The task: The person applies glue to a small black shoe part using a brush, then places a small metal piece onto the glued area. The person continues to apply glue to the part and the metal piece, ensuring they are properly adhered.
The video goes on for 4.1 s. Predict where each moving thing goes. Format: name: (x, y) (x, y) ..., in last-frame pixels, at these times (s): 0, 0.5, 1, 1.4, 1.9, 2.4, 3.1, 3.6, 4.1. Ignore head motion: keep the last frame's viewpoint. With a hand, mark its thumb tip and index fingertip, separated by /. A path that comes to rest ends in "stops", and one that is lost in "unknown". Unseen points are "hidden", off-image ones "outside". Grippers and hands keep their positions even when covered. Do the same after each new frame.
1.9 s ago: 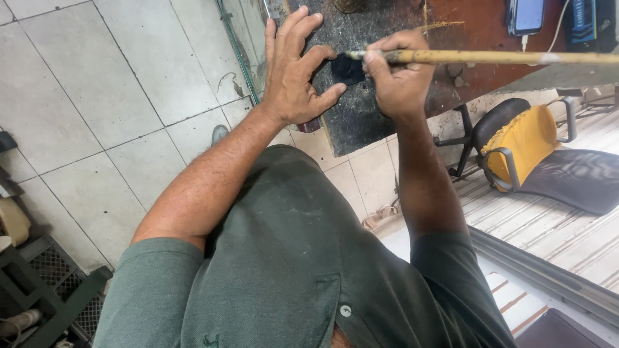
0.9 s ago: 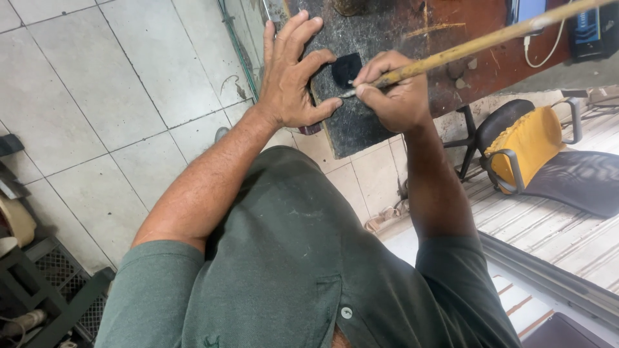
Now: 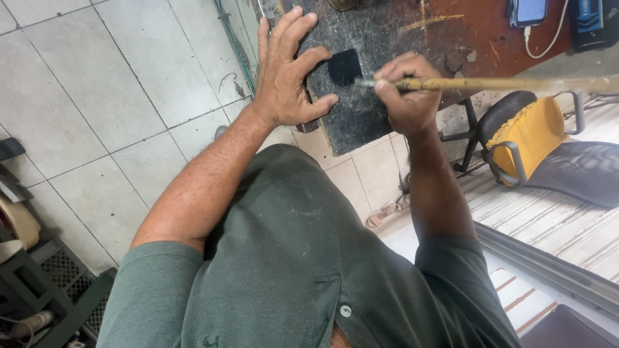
long wooden glue brush: (484, 84) (490, 31) (473, 55) (457, 31) (472, 24) (481, 74) (472, 52) (436, 38) (476, 55)
left hand: (338, 99)/(329, 57) (339, 100)/(330, 58) (337, 102)/(325, 46) (336, 102)/(323, 47) (336, 102)/(323, 46) (337, 101)/(323, 50) stops
right hand: (383, 79)/(390, 87) (380, 34)/(397, 35) (358, 51)/(373, 49) (373, 50)/(384, 57) (376, 33)/(387, 37) (380, 66)/(387, 72) (361, 44)/(373, 47) (349, 73)/(359, 65) (371, 63)/(380, 66)

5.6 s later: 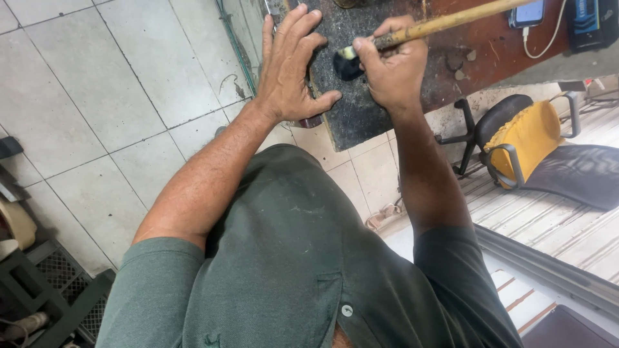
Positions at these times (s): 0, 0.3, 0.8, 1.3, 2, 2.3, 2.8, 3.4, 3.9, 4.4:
long wooden glue brush: (453, 20) (468, 45) (482, 62) (474, 50) (528, 162) (543, 187) (541, 203) (543, 211) (501, 148) (448, 68)
black rubber heel piece: (348, 65) (348, 65) (348, 65) (348, 65) (366, 39) (370, 35) hidden hidden outside outside
left hand: (342, 95)/(326, 43) (342, 95)/(325, 43) (343, 93)/(326, 43) (341, 110)/(328, 38) (354, 62)/(354, 13) (359, 56)/(358, 12) unknown
right hand: (359, 38)/(375, 38) (348, 49)/(362, 49) (379, 51)/(386, 56) (368, 69)/(378, 75) (445, 123)/(457, 131) (453, 147)/(466, 152) (462, 166)/(471, 170) (467, 174)/(476, 177) (431, 158)/(438, 163) (428, 152)/(441, 123)

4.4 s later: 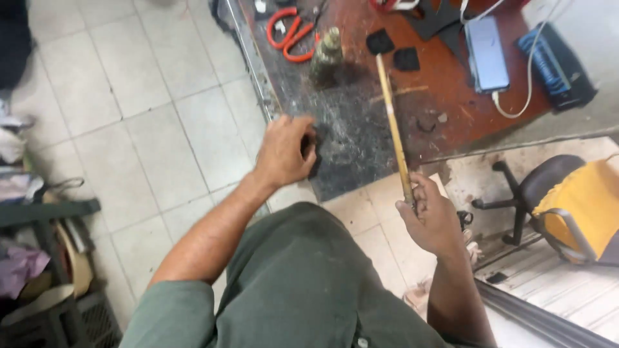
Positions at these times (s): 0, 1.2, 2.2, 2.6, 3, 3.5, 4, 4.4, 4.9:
long wooden glue brush: (395, 130) (330, 111) (330, 111) (330, 111) (330, 111) (330, 111) (421, 138) (380, 136) (378, 141)
crusty glue squeeze bottle: (327, 58) (335, 69) (341, 131) (342, 130) (363, 102) (328, 97) stops
left hand: (310, 148)/(313, 128) (313, 142)/(310, 121) (310, 150)/(299, 124) stops
right hand: (403, 205)/(414, 178) (321, 86)/(333, 50) (367, 139)/(343, 117) (368, 140)/(344, 118) (344, 121)/(351, 91) (340, 121)/(357, 101) (415, 159)/(415, 145) (341, 143)/(352, 135) (333, 149)/(337, 147)

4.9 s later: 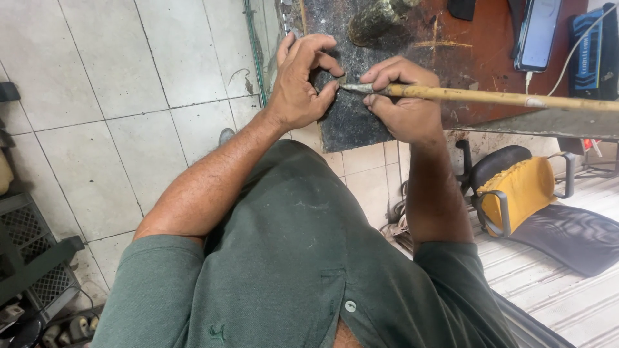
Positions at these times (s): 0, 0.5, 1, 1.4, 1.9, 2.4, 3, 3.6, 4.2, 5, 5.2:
long wooden glue brush: (474, 97) (472, 107) (476, 101) (476, 94) (475, 94) (481, 72) (477, 95) (404, 36) (415, 39) stops
small flat gray-brown piece: (340, 81) (343, 83) (342, 83) (343, 82) (343, 83) (344, 82) (344, 82) (349, 84) (353, 87) (349, 88) (345, 85)
black remote with blue backing: (594, 55) (594, 55) (594, 55) (594, 55) (594, 55) (594, 55) (594, 55) (594, 55) (597, 59) (600, 63) outside
left hand: (334, 83)/(334, 44) (334, 85)/(336, 44) (334, 86)/(336, 45) (330, 85)/(333, 44) (331, 86)/(339, 51) (330, 86)/(341, 51) (332, 86)/(341, 51) (343, 95)/(349, 42) (344, 93)/(346, 52) (339, 92)/(342, 57) (338, 91)/(336, 62)
right hand: (367, 91)/(376, 90) (371, 84)/(372, 92) (370, 83)/(372, 91) (371, 91)/(372, 94) (373, 90)/(373, 94) (377, 79)/(381, 75) (373, 96)/(375, 99) (390, 104)/(407, 71) (578, 81)/(611, 76) (572, 77)/outside (582, 84)/outside

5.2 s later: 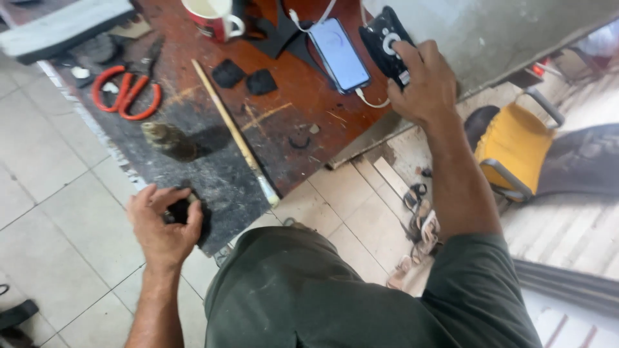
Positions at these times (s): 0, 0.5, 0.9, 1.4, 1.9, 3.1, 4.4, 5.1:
small flat gray-brown piece: (192, 197) (191, 192) (191, 194) (190, 197) (191, 197) (193, 192) hidden (269, 111)
black remote with blue backing: (392, 50) (360, 54) (362, 52) (360, 64) (347, 70) (375, 51) (411, 72) (411, 72)
left hand: (192, 204)/(166, 190) (194, 198)/(160, 180) (195, 199)/(172, 185) (192, 205)/(158, 188) (193, 205)/(161, 189) (196, 197)/(165, 182) (269, 103)/(268, 69) (256, 107)/(265, 80)
right hand: (389, 81)/(396, 45) (371, 80)/(360, 29) (372, 84)/(380, 29) (364, 95)/(380, 44) (354, 100)/(368, 65) (378, 83)/(388, 48) (338, 164)/(343, 154) (336, 156)/(340, 149)

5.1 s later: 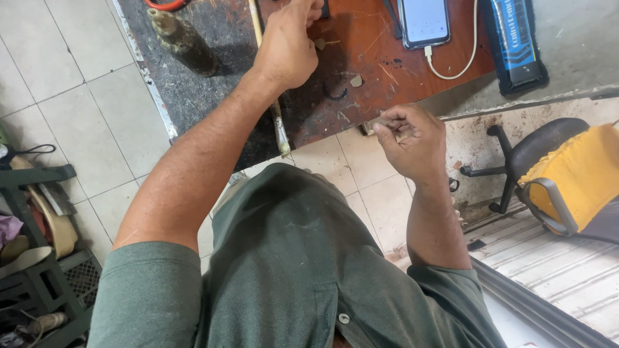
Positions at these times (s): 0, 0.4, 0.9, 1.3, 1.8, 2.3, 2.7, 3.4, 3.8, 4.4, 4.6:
small flat gray-brown piece: (356, 81) (356, 81) (313, 109) (239, 148) (172, 149) (182, 132) (191, 127) (189, 128) stops
crusty glue squeeze bottle: (184, 43) (184, 43) (184, 43) (184, 43) (184, 43) (181, 63) (203, 111) (207, 110) (203, 108) (181, 63) (181, 63)
left hand: (306, 34)/(324, 1) (307, 93)/(321, 66) (294, 129)/(288, 112) (231, 146)/(222, 123) (183, 151)/(156, 119) (193, 138)/(157, 101) (200, 134)/(187, 124) (199, 132)/(184, 124) (201, 132)/(187, 125) (204, 141)/(187, 128) (191, 154)/(178, 123)
right hand: (378, 122)/(385, 116) (368, 92)/(362, 69) (322, 105)/(333, 98) (249, 143)/(263, 125) (195, 136)/(200, 128) (179, 74)/(185, 49) (228, 109)/(200, 91) (238, 112)/(200, 90) (213, 113)/(194, 87) (204, 79)/(202, 41) (213, 150)/(198, 130)

